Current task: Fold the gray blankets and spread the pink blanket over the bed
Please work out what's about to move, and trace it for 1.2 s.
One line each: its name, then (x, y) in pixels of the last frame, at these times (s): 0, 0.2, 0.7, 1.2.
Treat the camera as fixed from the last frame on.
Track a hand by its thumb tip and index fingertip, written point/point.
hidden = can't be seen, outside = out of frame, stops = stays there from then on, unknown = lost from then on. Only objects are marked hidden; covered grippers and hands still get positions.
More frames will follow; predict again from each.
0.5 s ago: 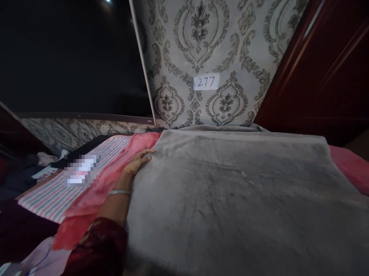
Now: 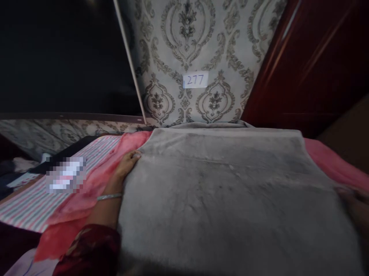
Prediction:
gray fleece blanket: (231, 195) (220, 195) (211, 196) (211, 197)
left hand: (142, 157)/(140, 156) (142, 156)/(141, 156) (162, 160)/(163, 155) (162, 155)/(161, 158)

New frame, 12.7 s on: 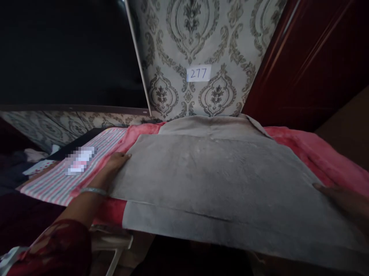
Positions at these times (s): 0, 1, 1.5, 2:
gray fleece blanket: (219, 180) (210, 169) (213, 173) (208, 174)
left hand: (131, 155)/(129, 160) (140, 132)/(140, 136) (140, 133)/(139, 136) (153, 131)/(150, 128)
right hand: (314, 181)/(317, 189) (285, 144)/(286, 153) unknown

